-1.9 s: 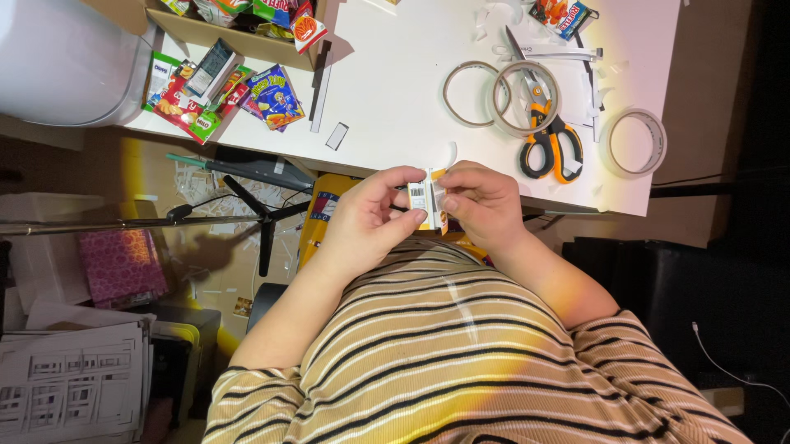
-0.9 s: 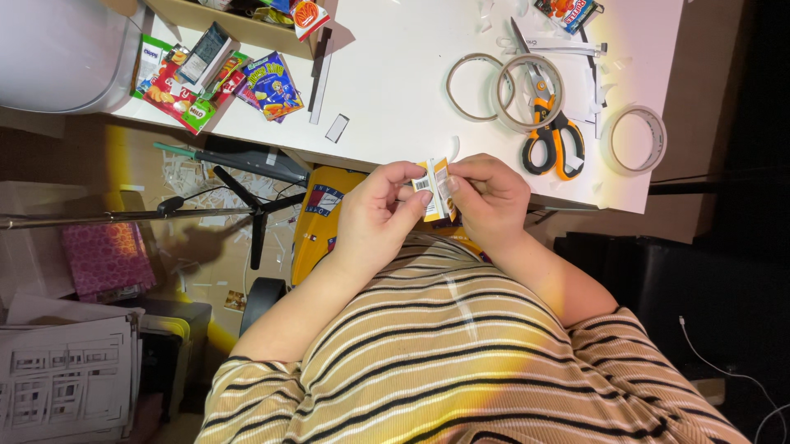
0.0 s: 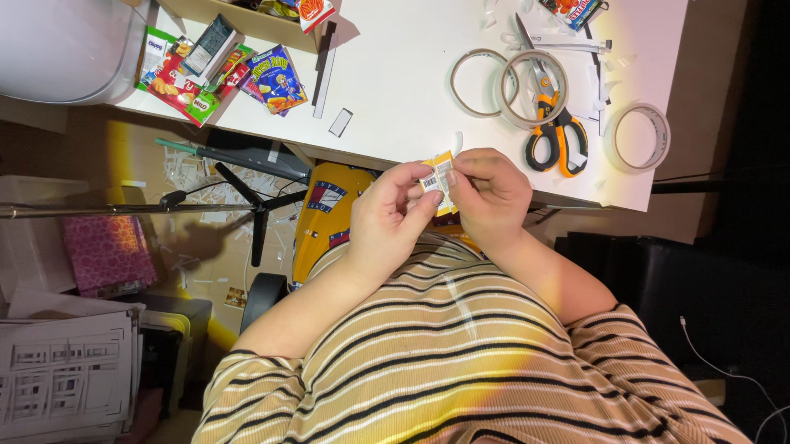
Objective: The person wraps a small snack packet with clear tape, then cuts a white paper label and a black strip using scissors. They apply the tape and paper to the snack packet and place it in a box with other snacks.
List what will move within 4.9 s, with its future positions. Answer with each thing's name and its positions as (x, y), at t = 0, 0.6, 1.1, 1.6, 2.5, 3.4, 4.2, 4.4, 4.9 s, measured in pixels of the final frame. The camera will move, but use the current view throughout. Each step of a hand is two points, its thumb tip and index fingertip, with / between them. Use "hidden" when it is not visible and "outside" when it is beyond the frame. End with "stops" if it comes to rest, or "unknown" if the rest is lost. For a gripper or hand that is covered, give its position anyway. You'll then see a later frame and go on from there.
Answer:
small yellow snack packet: (439, 184) (451, 201) (441, 190) (423, 179) (433, 198) (430, 183) (403, 171) (408, 169) (405, 177)
left hand: (432, 195)/(424, 169) (444, 202)/(441, 174) (431, 198)/(432, 170) (421, 188)/(396, 147) (417, 175)/(417, 198) (409, 179)/(416, 169) (405, 176)/(405, 142) (420, 189)/(417, 150) (408, 184)/(411, 159)
right hand: (450, 171)/(456, 165) (451, 169)/(458, 153) (439, 196)/(448, 137) (444, 202)/(434, 156) (443, 181)/(438, 192) (439, 197)/(437, 187) (406, 205)/(402, 170) (405, 205)/(401, 165) (409, 206)/(410, 179)

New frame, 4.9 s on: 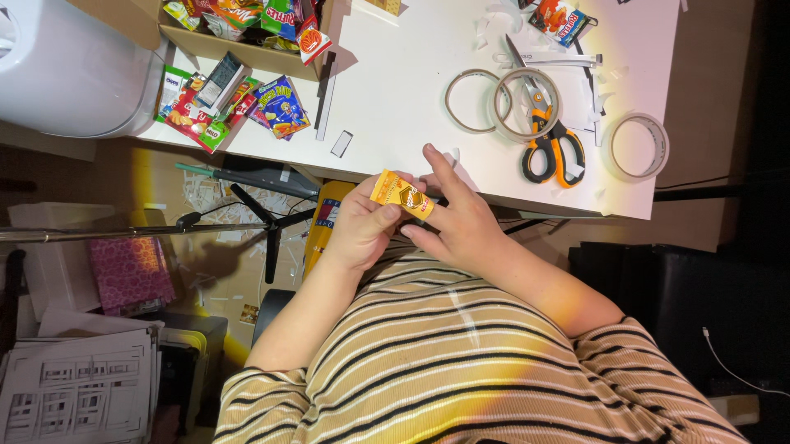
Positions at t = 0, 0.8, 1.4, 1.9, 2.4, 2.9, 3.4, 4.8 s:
small yellow snack packet: (402, 196) (408, 220) (420, 214) (424, 207) (422, 220) (416, 225) (417, 209) (402, 200)
left hand: (405, 203)/(408, 178) (388, 195)/(395, 205) (403, 193)/(410, 205) (407, 207)/(406, 228) (406, 209)/(403, 232) (398, 200)/(402, 216) (393, 194)/(396, 206) (417, 215)/(392, 158)
right hand: (407, 223)/(407, 197) (409, 229)/(410, 215) (413, 222)/(432, 227) (425, 215)/(433, 216) (418, 231)/(428, 232) (411, 235)/(419, 231) (408, 224)/(412, 215) (409, 223)/(395, 204)

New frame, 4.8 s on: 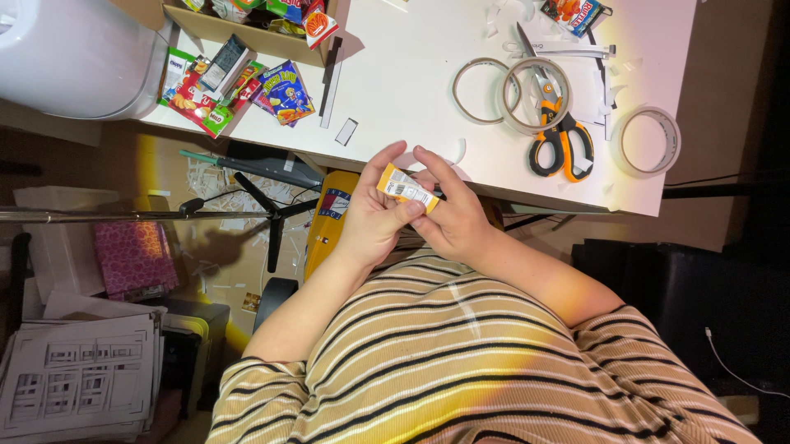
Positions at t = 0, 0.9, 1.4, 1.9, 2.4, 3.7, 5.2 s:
small yellow snack packet: (407, 189) (343, 183) (346, 189) (363, 184) (365, 186) (367, 184) (345, 180)
short black strip: (346, 131) (346, 131) (360, 159) (385, 161) (388, 163) (391, 163) (366, 158)
left hand: (422, 205)/(399, 146) (335, 174)/(337, 161) (359, 168)/(357, 162) (383, 177)/(379, 167) (384, 175)/(381, 165) (388, 171)/(385, 163) (354, 165)/(357, 159)
right hand: (414, 212)/(400, 193) (392, 189)/(385, 175) (368, 162)/(364, 159) (392, 165)/(386, 162) (397, 163)/(389, 163) (397, 166)/(401, 172) (423, 140)/(430, 142)

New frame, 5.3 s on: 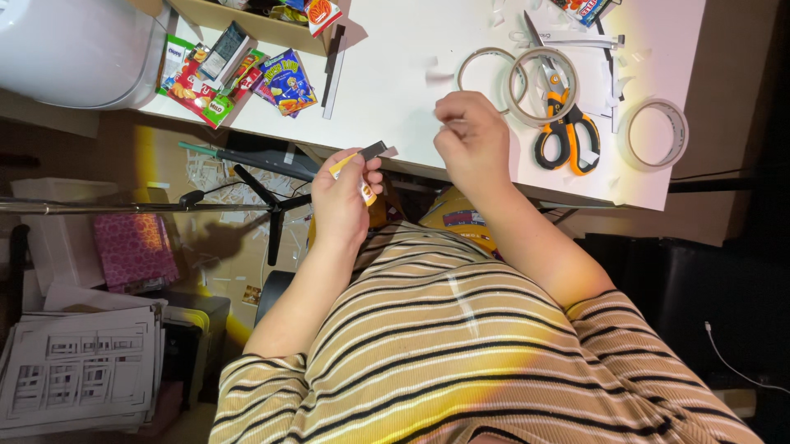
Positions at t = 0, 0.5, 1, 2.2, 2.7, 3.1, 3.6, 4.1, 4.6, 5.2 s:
small yellow snack packet: (351, 175) (366, 175) (356, 159) (374, 161) (378, 163) (381, 164) (380, 162) (380, 154) (407, 167) (409, 171)
short black strip: (373, 150) (396, 160) (400, 194) (402, 195) (382, 181) hidden hidden hidden hidden hidden
white backing paper scrap: (434, 74) (393, 47) stops
left hand: (361, 156)/(363, 152) (382, 160)/(385, 154) (342, 155)/(345, 126) (360, 154)/(360, 141) (359, 157)/(355, 144) (364, 158)/(358, 145) (360, 154)/(358, 146) (365, 157)/(350, 142) (394, 180)/(385, 179) (402, 182)/(392, 182)
right hand: (445, 130)/(441, 116) (415, 163)/(410, 159) (418, 187)/(415, 189) (407, 210)/(408, 209) (387, 180)/(398, 184) (395, 181)/(382, 144) (396, 189)/(389, 132) (380, 176)/(395, 170) (400, 187)/(390, 165) (411, 187)/(398, 172)

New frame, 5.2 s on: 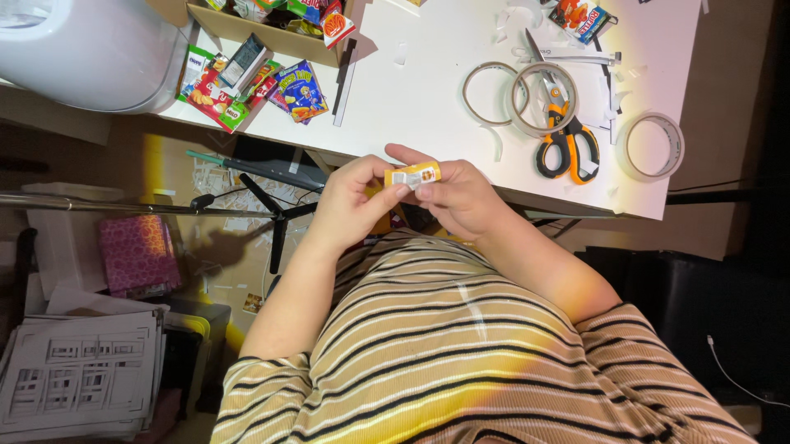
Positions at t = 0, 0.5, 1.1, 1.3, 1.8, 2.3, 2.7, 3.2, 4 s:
small yellow snack packet: (413, 176) (414, 198) (423, 195) (420, 196) (406, 195) (426, 201) (435, 187) (433, 205) (436, 198)
left hand: (406, 187)/(396, 187) (404, 206)/(394, 217) (411, 207)/(402, 207) (407, 200)/(398, 209) (388, 193)/(385, 208) (410, 198)/(407, 212) (419, 195)/(420, 197) (409, 198)/(409, 219) (423, 205)/(431, 177)
right hand: (415, 192)/(402, 178) (421, 208)/(417, 205) (425, 216)/(417, 199) (427, 208)/(429, 203) (415, 226)/(456, 130) (422, 217)/(435, 157) (430, 195)/(449, 133) (425, 228)/(424, 182) (423, 211)/(427, 195)

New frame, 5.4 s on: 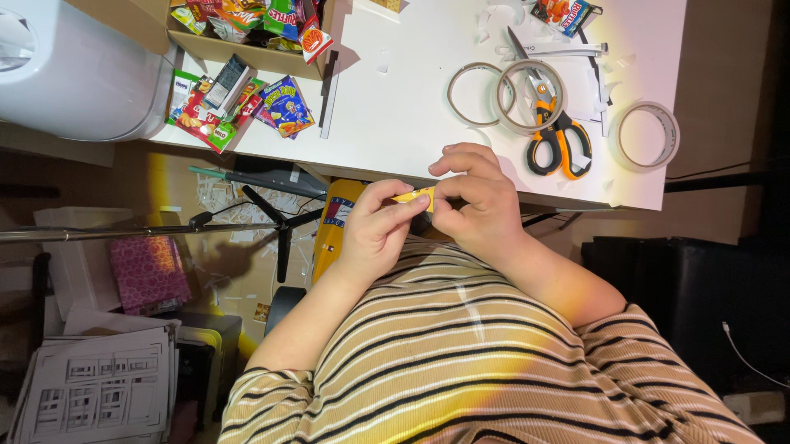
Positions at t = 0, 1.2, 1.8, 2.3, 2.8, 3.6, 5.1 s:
small yellow snack packet: (416, 197) (405, 185) (399, 181) (394, 183) (389, 178) (399, 162) (390, 178)
short black strip: hidden hidden (416, 181) (421, 179) (425, 178) (431, 162) hidden
left hand: (409, 207)/(428, 199) (407, 198)/(416, 190) (387, 189)/(391, 174) (390, 194)/(405, 186) (370, 187)/(365, 164) (379, 174)/(376, 165) (377, 178)/(382, 170)
right hand: (435, 195)/(438, 201) (427, 185)/(425, 185) (426, 180)/(422, 177) (414, 181)/(415, 183) (446, 183)/(447, 183) (404, 168)/(414, 151) (382, 204)/(375, 141)

